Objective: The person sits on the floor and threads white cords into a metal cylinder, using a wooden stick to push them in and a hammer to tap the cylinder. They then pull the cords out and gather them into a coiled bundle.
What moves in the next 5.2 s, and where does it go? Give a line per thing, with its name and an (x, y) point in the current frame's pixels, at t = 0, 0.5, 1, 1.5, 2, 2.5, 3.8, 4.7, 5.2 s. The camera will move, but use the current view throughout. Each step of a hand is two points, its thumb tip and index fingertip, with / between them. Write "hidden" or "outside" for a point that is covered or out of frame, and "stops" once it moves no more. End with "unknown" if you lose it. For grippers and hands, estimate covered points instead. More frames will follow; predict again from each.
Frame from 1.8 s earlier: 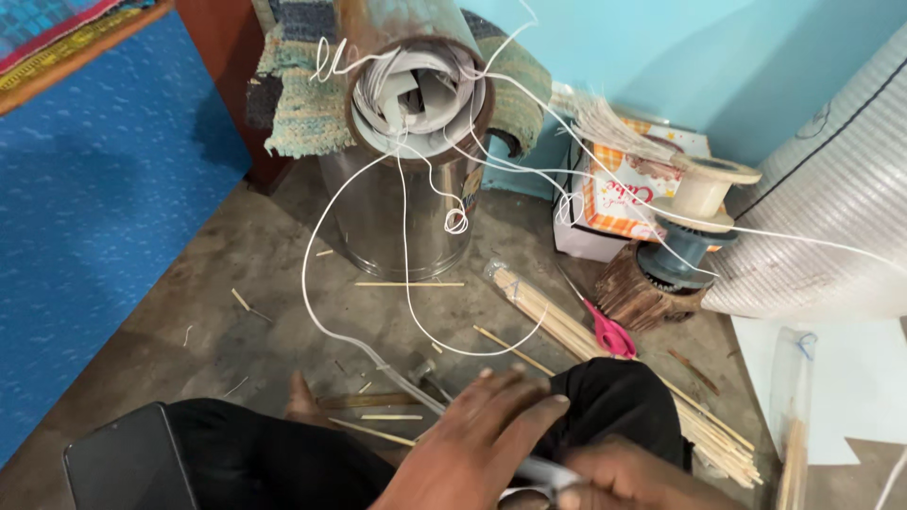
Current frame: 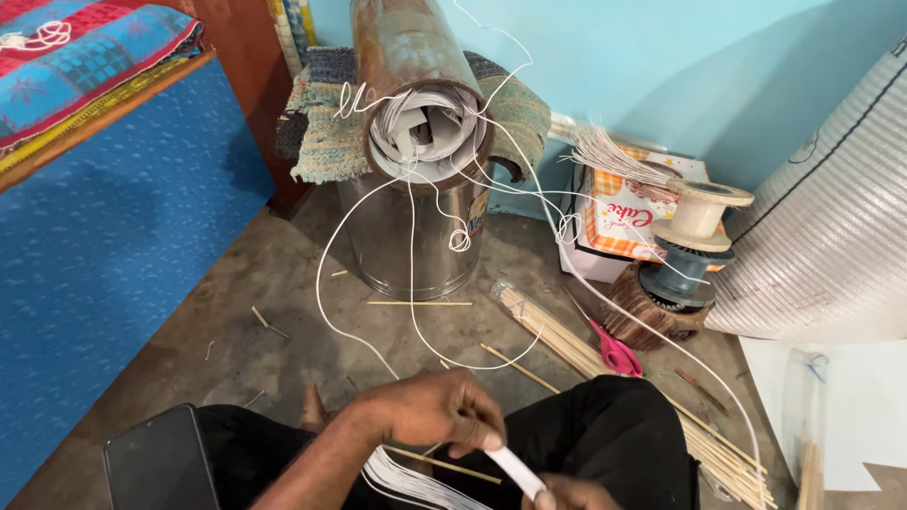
coiled bundle of white cord: (507, 469) (457, 421) (467, 412) (452, 435) (422, 454) (475, 445) (461, 431) (446, 403) (450, 423)
left hand: (496, 444)/(496, 440) (505, 481)/(504, 461) (404, 417)/(429, 430) (423, 442)/(447, 491) (473, 429)/(489, 406) (437, 494)/(413, 468) (418, 403)/(413, 367) (474, 255)/(454, 181) (446, 393)/(423, 360)

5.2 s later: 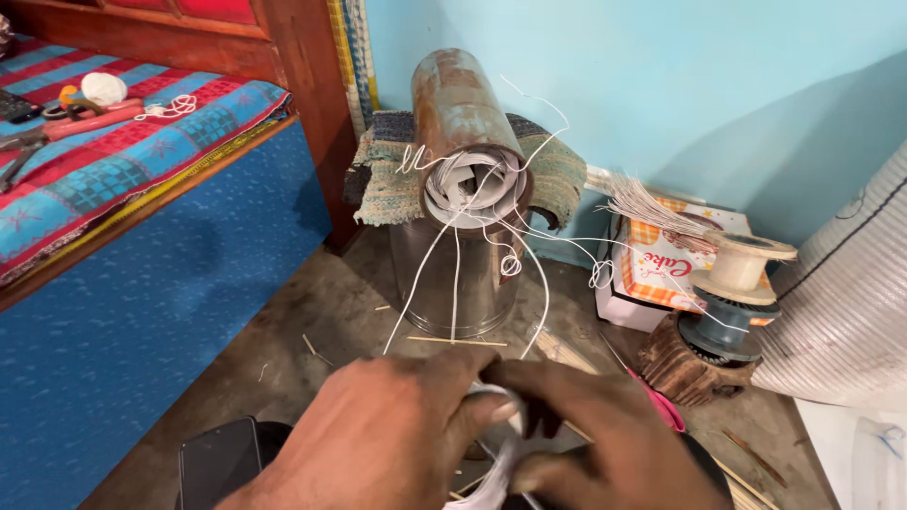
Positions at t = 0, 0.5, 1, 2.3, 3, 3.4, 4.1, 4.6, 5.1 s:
coiled bundle of white cord: (499, 446) (309, 452) (505, 432) (467, 320) (447, 318) (453, 327) (473, 336) (458, 361) (468, 366)
left hand: (496, 418)/(475, 388) (456, 471)/(467, 444) (502, 423)/(490, 383) (427, 238)/(481, 228) (344, 173)/(355, 205) (359, 200)/(379, 219) (398, 195)/(419, 221) (398, 191)/(403, 227) (470, 262)/(476, 287)
right hand: (530, 426)/(534, 355) (508, 239)/(503, 231) (517, 362)/(500, 336) (521, 305)/(539, 284) (471, 474)/(591, 321) (475, 422)/(587, 322) (496, 407)/(577, 379) (472, 475)/(529, 434) (505, 384)/(507, 390)

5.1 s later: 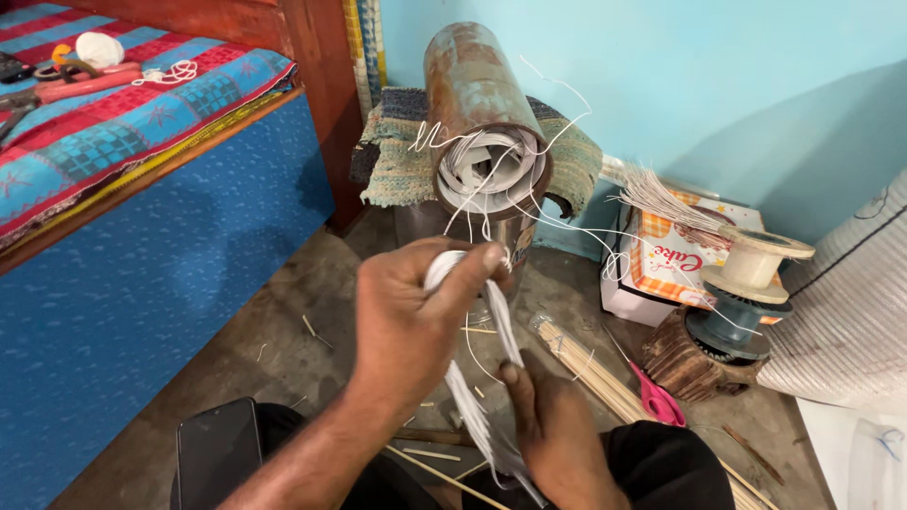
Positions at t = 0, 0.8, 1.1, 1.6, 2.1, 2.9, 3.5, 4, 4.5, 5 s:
coiled bundle of white cord: (479, 354) (469, 330) (497, 347) (485, 354) (510, 366) (468, 374) (463, 350) (460, 381) (435, 419) (447, 367)
left hand: (491, 247)/(493, 272) (440, 200)/(458, 229) (466, 226)/(478, 250) (480, 241)/(481, 258) (495, 262)/(499, 285) (470, 259)/(481, 277) (449, 224)/(425, 272) (477, 331)/(442, 384) (504, 397)/(445, 428) (510, 347)/(463, 383)
right hand: (514, 373)/(514, 379) (554, 418)/(574, 384) (458, 418)/(473, 394) (463, 448)/(473, 419) (445, 379)/(449, 381) (491, 359)/(505, 327) (511, 400)/(503, 413) (692, 218)/(705, 205) (505, 265)/(500, 264) (446, 283)/(442, 277)

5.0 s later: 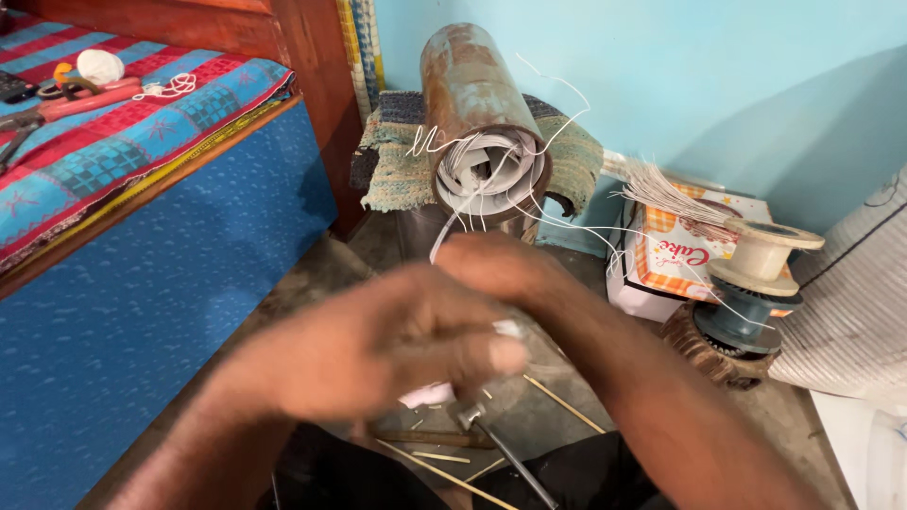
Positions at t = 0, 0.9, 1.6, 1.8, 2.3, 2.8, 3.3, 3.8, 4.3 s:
coiled bundle of white cord: (446, 380) (534, 337) (512, 337) (514, 335) (527, 336) (507, 354) (509, 348) (485, 343) (496, 340)
left hand: (510, 358)/(464, 395) (506, 240)/(524, 264) (482, 211)/(504, 245) (501, 223)/(519, 263) (513, 246)/(527, 273) (501, 272)/(504, 288) (500, 230)/(523, 280) (482, 251)/(506, 278) (457, 223)/(486, 246)
right hand: (448, 288)/(444, 282) (593, 196)/(564, 234) (539, 223)/(524, 259) (550, 221)/(535, 259) (553, 230)/(535, 267) (527, 267)/(524, 296) (543, 236)/(536, 278) (561, 283)/(545, 283) (544, 296)/(540, 241)

